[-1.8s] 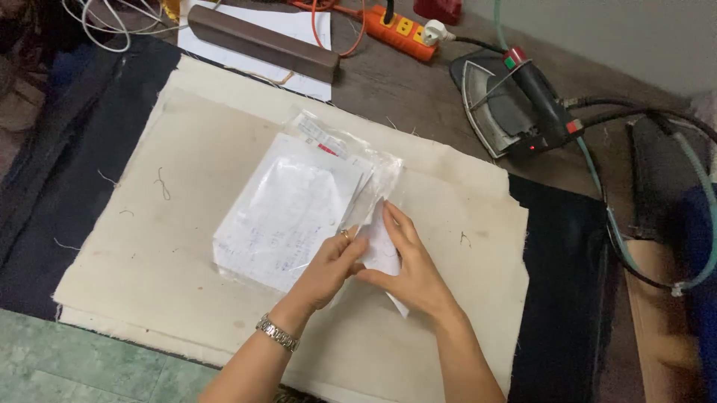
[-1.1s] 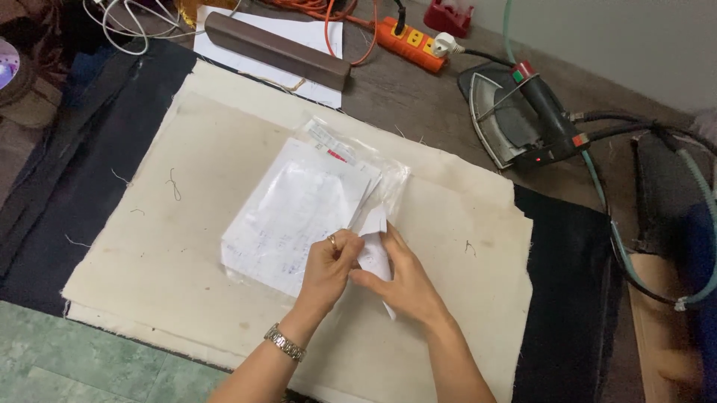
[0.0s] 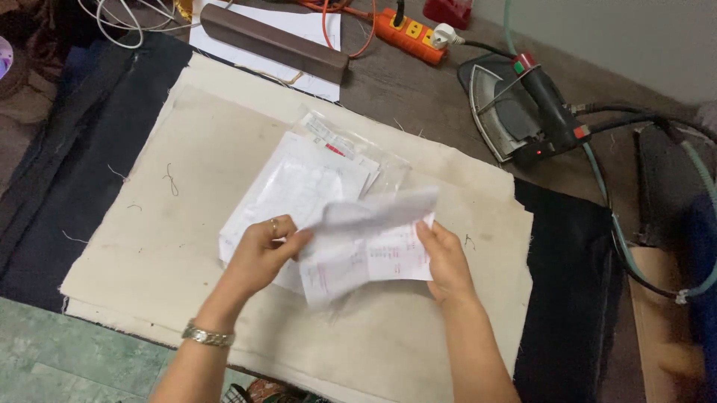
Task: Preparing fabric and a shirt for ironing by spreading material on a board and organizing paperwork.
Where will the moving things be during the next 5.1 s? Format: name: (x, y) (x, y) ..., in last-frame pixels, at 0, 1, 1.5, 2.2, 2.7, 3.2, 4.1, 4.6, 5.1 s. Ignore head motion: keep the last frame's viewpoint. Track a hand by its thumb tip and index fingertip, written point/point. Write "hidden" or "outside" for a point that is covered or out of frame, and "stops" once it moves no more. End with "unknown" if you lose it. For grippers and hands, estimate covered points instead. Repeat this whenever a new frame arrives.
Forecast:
white handwritten paper slip: (367, 244) (357, 246) (388, 252) (399, 287) (388, 266) (369, 214) (316, 207) stops
clear plastic folder of papers: (308, 201) (308, 201) (308, 201) (314, 211) (300, 216) (303, 208) (313, 205) (314, 205) (308, 201)
left hand: (311, 236)/(295, 257) (327, 229)/(325, 228) (346, 272)/(340, 240) (322, 249)/(320, 255) (324, 247)/(322, 250) (329, 248)/(326, 254) (350, 262)/(343, 259) (343, 255)/(356, 233) (338, 221)/(331, 223)
right hand: (417, 224)/(404, 218) (380, 237)/(371, 235) (408, 238)/(405, 236) (407, 260)/(399, 259) (404, 236)/(391, 235) (395, 207)/(391, 201) (370, 217)/(369, 211) (392, 236)/(381, 235) (357, 236)/(348, 220)

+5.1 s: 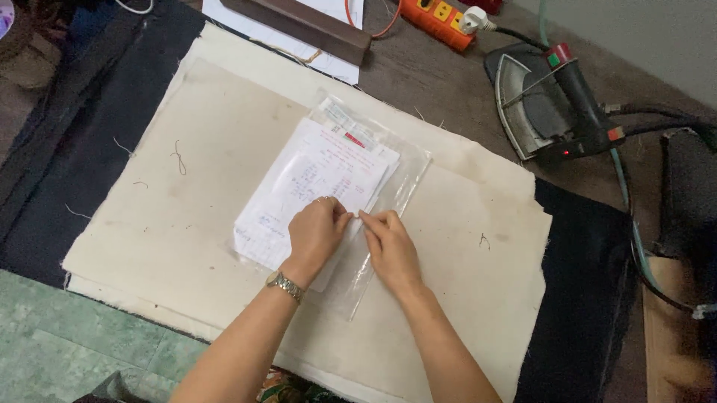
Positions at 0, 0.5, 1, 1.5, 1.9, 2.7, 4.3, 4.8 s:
clear plastic folder of papers: (328, 201) (325, 204) (326, 207) (327, 207) (330, 211) (331, 215) outside hidden
left hand: (349, 217)/(341, 218) (343, 216)/(337, 218) (339, 212)/(335, 216) (352, 209)/(343, 219) (349, 208)/(342, 217) (297, 182)/(285, 166) unknown
right hand: (369, 233)/(360, 216) (361, 237)/(353, 215) (359, 236)/(352, 210) (356, 231)/(357, 209) (360, 236)/(361, 209) (406, 234)/(411, 222) outside unknown

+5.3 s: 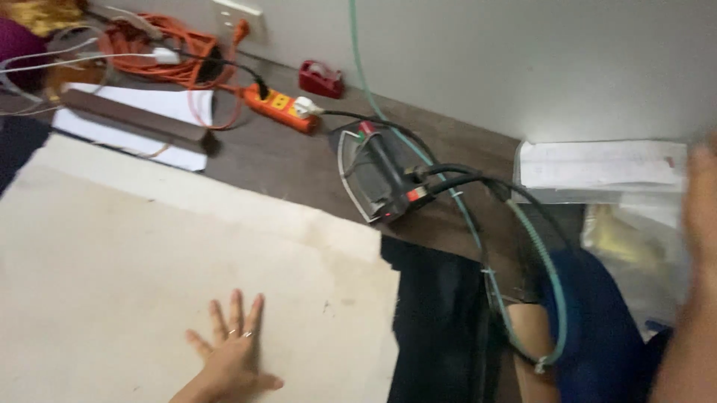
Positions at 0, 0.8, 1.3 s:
left hand: (280, 389)/(256, 294) (255, 366)/(254, 318) (298, 372)/(310, 342)

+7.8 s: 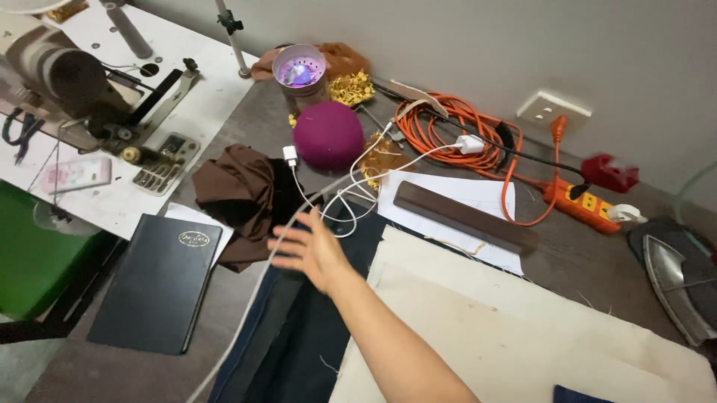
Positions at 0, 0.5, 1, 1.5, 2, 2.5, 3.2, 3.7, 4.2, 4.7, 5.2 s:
white smartphone: hidden hidden hidden (182, 318) (166, 342) (290, 295) (411, 250) (371, 169) (398, 173) stops
white phone charger with cable: (290, 154) (293, 158) (408, 215) (392, 197) (372, 183) (453, 209) (537, 172) (707, 171) (698, 126) (690, 137) (682, 147)
right hand: (318, 209)/(302, 216) (383, 97)/(369, 87) (521, 111)/(484, 122) (473, 291)/(477, 286) (376, 183)/(377, 182) (442, 212)/(443, 212) (522, 184)/(532, 171) (695, 178)/(692, 176) (686, 132)/(684, 135) outside (675, 158)/(679, 155)

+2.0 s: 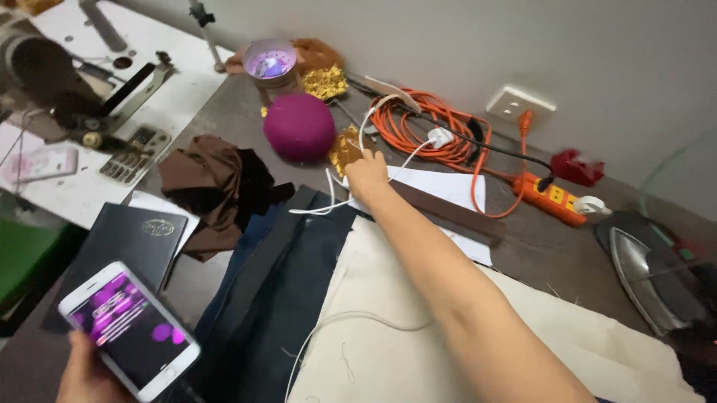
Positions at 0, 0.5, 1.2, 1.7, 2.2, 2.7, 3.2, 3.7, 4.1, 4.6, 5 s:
white smartphone: (129, 331) (254, 283) (387, 245) (354, 166) (370, 169) stops
white phone charger with cable: (352, 179) (427, 202) (511, 168) (670, 164) (662, 120) (655, 132) (649, 143) (588, 186) (586, 197) (584, 213) (585, 221)
left hand: (68, 345)/(103, 324) (210, 274)/(239, 269) (371, 222)/(377, 232) (337, 170)/(342, 164) (387, 194)/(369, 179) (472, 226)/(474, 220) (475, 147)/(476, 106) (537, 234)/(537, 210) (597, 199)/(599, 195) (593, 187)/(598, 189) (593, 188)/(601, 189)
right hand: (356, 179)/(358, 178) (416, 206)/(419, 206) (497, 179)/(508, 167) (660, 171)/(659, 171) (651, 127)/(651, 130) outside (643, 153)/(648, 151) (586, 184)/(584, 183) (595, 193)/(574, 188) (572, 230)/(566, 210) (567, 241)/(571, 221)

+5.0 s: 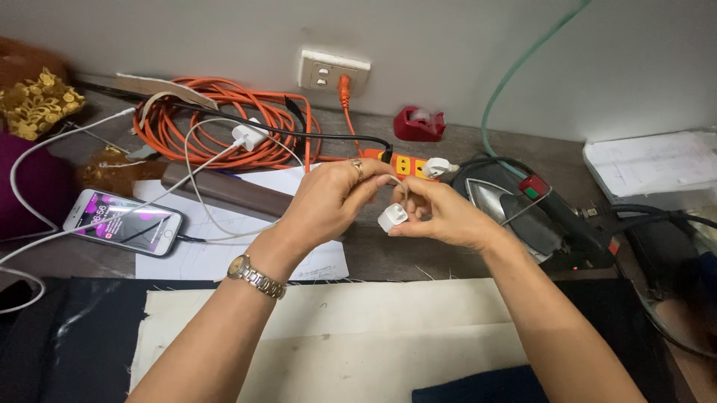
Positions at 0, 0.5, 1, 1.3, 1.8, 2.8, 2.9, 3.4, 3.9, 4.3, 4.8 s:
folded navy blue fabric: (479, 388) (479, 388) (479, 388) (479, 388) (479, 388) (479, 388) (479, 388) (479, 388) (479, 388) (479, 388) outside
white phone charger with cable: (393, 218) (393, 222) (411, 155) (408, 158) (408, 157) (408, 159) stops
left hand: (384, 178)/(397, 174) (380, 175)/(391, 173) (281, 363)/(298, 346) (265, 369)/(278, 360) (257, 377)/(277, 362) (261, 379)/(277, 362) (264, 381)/(277, 363) (269, 379)/(277, 361) (270, 385)/(274, 372) (267, 386)/(276, 369) outside
right hand: (393, 237)/(393, 208) (396, 237)/(391, 213) (410, 166)/(416, 148) (407, 169)/(412, 152) (406, 168)/(412, 150) (407, 172)/(415, 155) (406, 173)/(417, 158) (405, 172)/(415, 157) (436, 195)/(444, 164) outside/(581, 400) outside

